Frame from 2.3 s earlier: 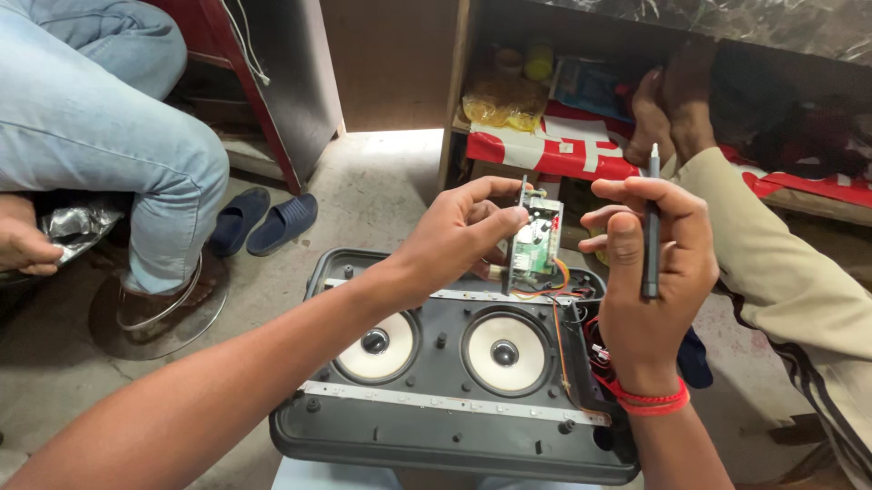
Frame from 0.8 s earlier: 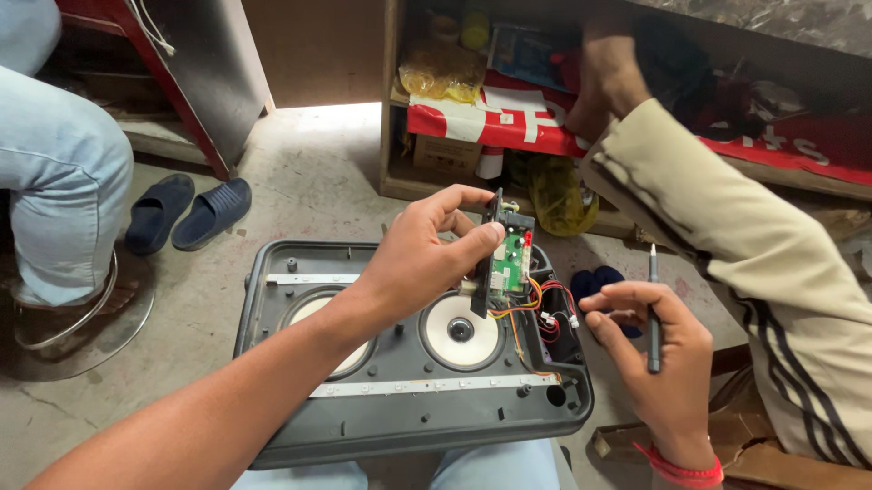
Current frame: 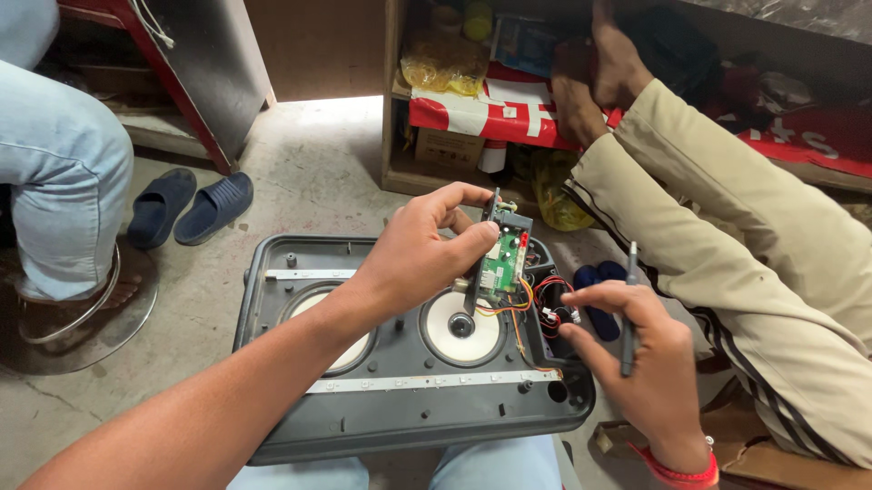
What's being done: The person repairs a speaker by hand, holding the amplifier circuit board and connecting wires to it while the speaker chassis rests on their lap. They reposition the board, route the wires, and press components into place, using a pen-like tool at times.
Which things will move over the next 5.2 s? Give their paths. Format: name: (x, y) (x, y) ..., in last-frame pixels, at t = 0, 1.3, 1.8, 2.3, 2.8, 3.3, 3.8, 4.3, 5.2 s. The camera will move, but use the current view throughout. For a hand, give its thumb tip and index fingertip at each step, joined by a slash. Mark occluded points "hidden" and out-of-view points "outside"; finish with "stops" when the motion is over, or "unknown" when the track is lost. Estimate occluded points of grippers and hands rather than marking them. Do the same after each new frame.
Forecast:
amplifier circuit board with black faceplate: (499, 255) (505, 252) (505, 252) (510, 260) (512, 265) (511, 278) (507, 297) (500, 301) (475, 325)
dark pen-like screwdriver: (629, 312) (674, 327) (664, 334) (647, 331) (647, 329) (638, 323) (614, 322) (605, 320) (575, 320)
red and black wires with white connectors: (555, 304) (560, 296) (561, 297) (554, 297) (555, 297) (556, 299) (550, 296) (544, 299) (522, 291)
left hand: (492, 230)/(491, 203) (499, 230)/(496, 200) (498, 230)/(496, 198) (503, 244)/(522, 198) (508, 247)/(524, 206) (507, 262)/(525, 232) (510, 300)/(523, 248) (516, 315)/(520, 271) (491, 311)/(491, 292)
right hand: (569, 328)/(580, 297) (604, 325)/(631, 305) (598, 333)/(621, 307) (578, 330)/(602, 311) (578, 323)/(600, 307) (571, 316)/(594, 302) (552, 315)/(569, 305) (542, 313)/(559, 303) (513, 317)/(528, 311)

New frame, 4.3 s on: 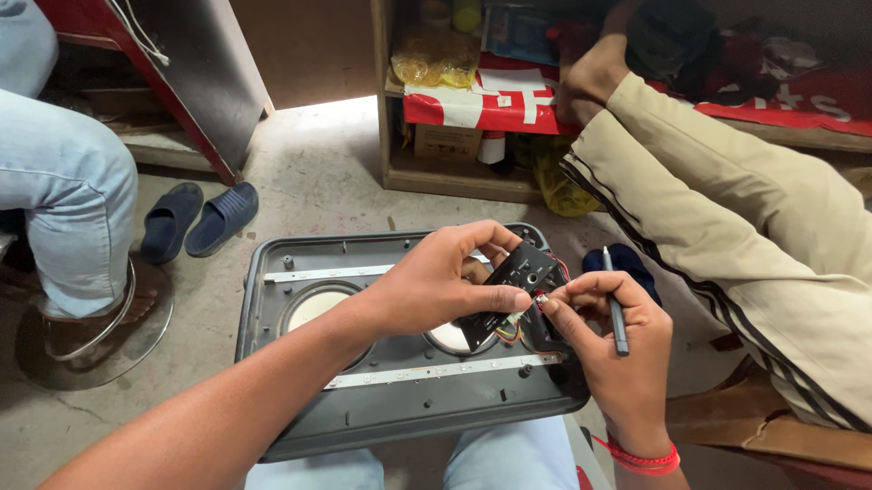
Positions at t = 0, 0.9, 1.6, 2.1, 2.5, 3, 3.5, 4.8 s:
amplifier circuit board with black faceplate: (507, 291) (483, 316) (474, 320) (477, 320) (478, 322) (483, 320) (481, 314) (470, 301)
dark pen-like screwdriver: (614, 304) (584, 305) (574, 296) (579, 302) (579, 306) (579, 310) (648, 294) (611, 282)
red and black wires with white connectors: (550, 286) (527, 280) (525, 275) (526, 274) (527, 276) stops
left hand: (524, 304)/(526, 259) (498, 302)/(497, 283) (491, 303)/(495, 291) (496, 302)/(497, 291) (493, 303)/(490, 296) (498, 298)/(493, 291) (499, 289)/(493, 287) (483, 269)/(475, 273)
right hand: (550, 301)/(567, 290) (522, 307)/(536, 300) (515, 300)/(552, 309) (518, 307)/(547, 310) (519, 304)/(552, 316) (521, 300)/(554, 321) (592, 279)/(599, 279) (556, 302)/(568, 278)

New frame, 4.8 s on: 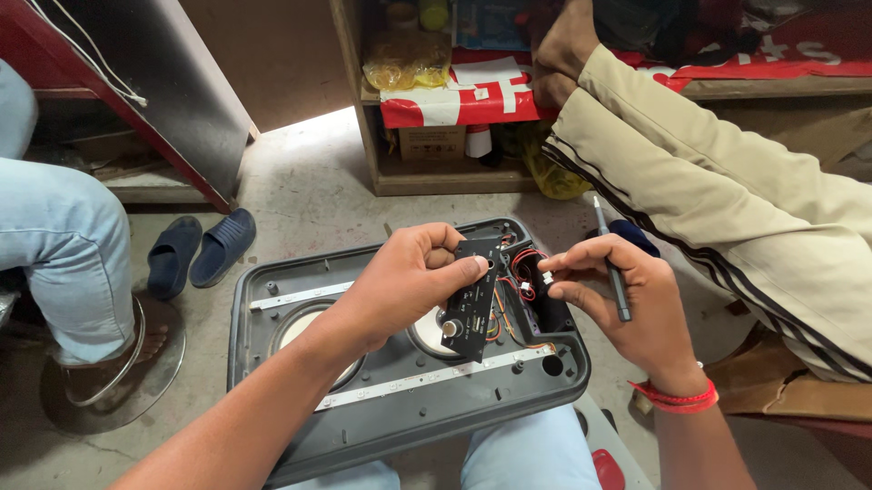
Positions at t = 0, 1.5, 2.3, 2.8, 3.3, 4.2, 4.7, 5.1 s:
dark pen-like screwdriver: (612, 261) (565, 297) (566, 300) (567, 302) (570, 303) (596, 277) stops
right hand: (559, 287)/(568, 262) (517, 297)/(527, 290) (519, 299)/(526, 290) (515, 300)/(526, 291) (515, 300)/(528, 292) (539, 286)/(553, 274) stops

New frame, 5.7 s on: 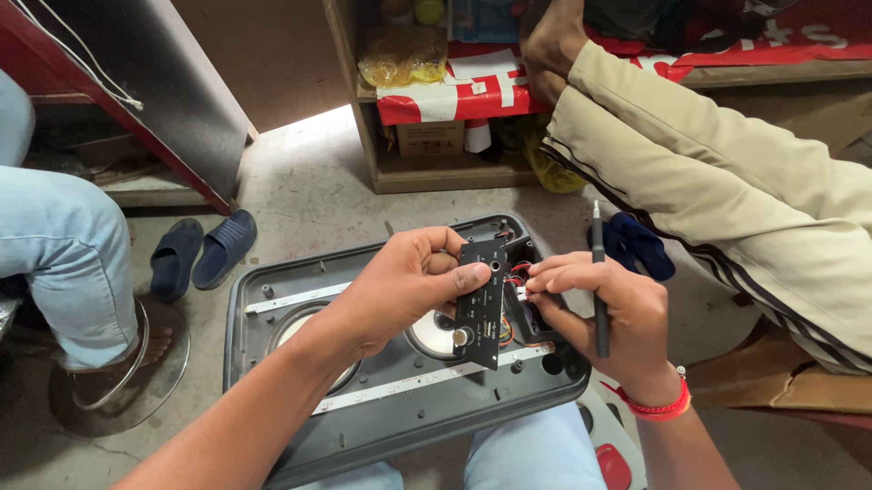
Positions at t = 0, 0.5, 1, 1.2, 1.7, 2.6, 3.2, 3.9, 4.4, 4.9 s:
dark pen-like screwdriver: (599, 282) (574, 294) (577, 288) (575, 287) (577, 288) (582, 290) (581, 298) (579, 291) (580, 295) (576, 298)
right hand: (532, 293)/(551, 281) (523, 298)/(530, 289) (525, 306)/(530, 291) (525, 304)/(534, 293) (527, 304)/(535, 294) (528, 298)/(538, 296) (526, 303)/(542, 306) (526, 308)/(543, 297) (523, 305)/(539, 301) (523, 306)/(534, 301)

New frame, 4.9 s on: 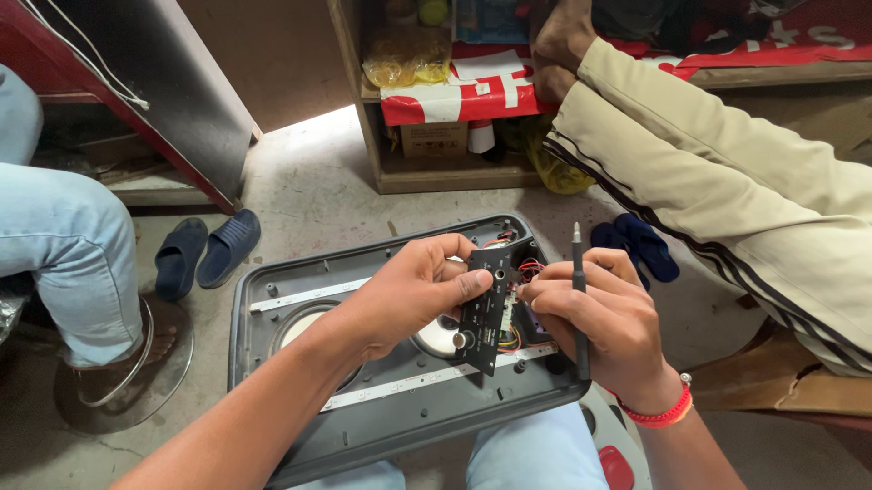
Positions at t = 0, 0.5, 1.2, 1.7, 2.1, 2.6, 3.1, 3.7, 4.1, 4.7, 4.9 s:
dark pen-like screwdriver: (579, 299) (571, 295) (579, 297) (584, 294) (584, 302) (582, 296) (597, 298) (587, 299) (592, 298) (578, 299) (571, 299)
right hand: (525, 307)/(537, 302) (527, 311)/(535, 299) (532, 307)/(538, 297) (532, 305)/(541, 296) (532, 311)/(546, 306) (533, 306)/(549, 308) (536, 303)/(555, 306) (536, 303)/(550, 310) (543, 300)/(556, 309) (532, 317)/(546, 310) (531, 318)/(539, 307)

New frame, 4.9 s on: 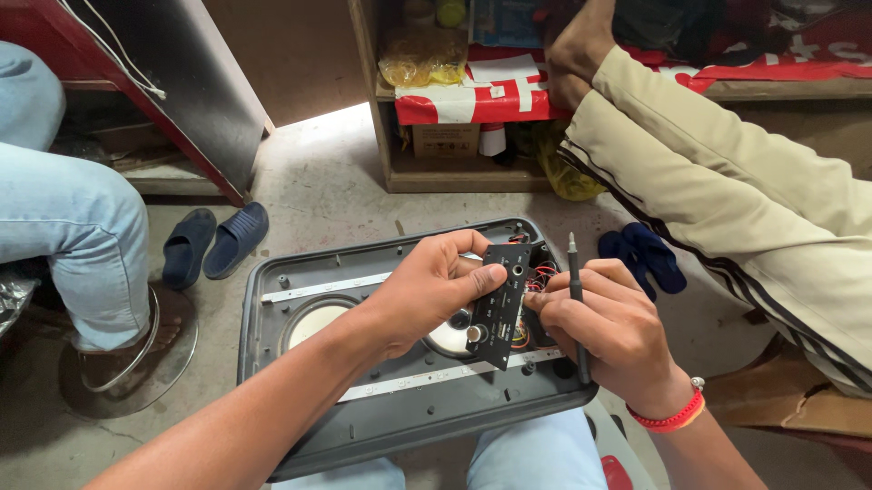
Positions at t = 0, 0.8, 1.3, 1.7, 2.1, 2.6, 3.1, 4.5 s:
amplifier circuit board with black faceplate: (499, 304) (504, 305) (502, 307) (498, 301) (500, 305) (500, 305) (479, 290) (466, 286)
dark pen-like screwdriver: (578, 306) (605, 260) (597, 266) (591, 267) (601, 272) (593, 267) (642, 265) (616, 275)
left hand: (503, 270)/(502, 270) (507, 275)/(510, 270) (504, 274)/(507, 272) (502, 270)/(503, 267) (502, 272)/(504, 268) (503, 275)/(503, 271) (483, 258)/(485, 253) (473, 252)/(477, 252)
right hand: (536, 324)/(545, 313) (547, 293)/(565, 273) (538, 293)/(563, 283) (534, 283)/(558, 278) (545, 292)/(559, 281) (536, 285)/(559, 282) (588, 267)/(596, 261) (557, 283)/(585, 282)

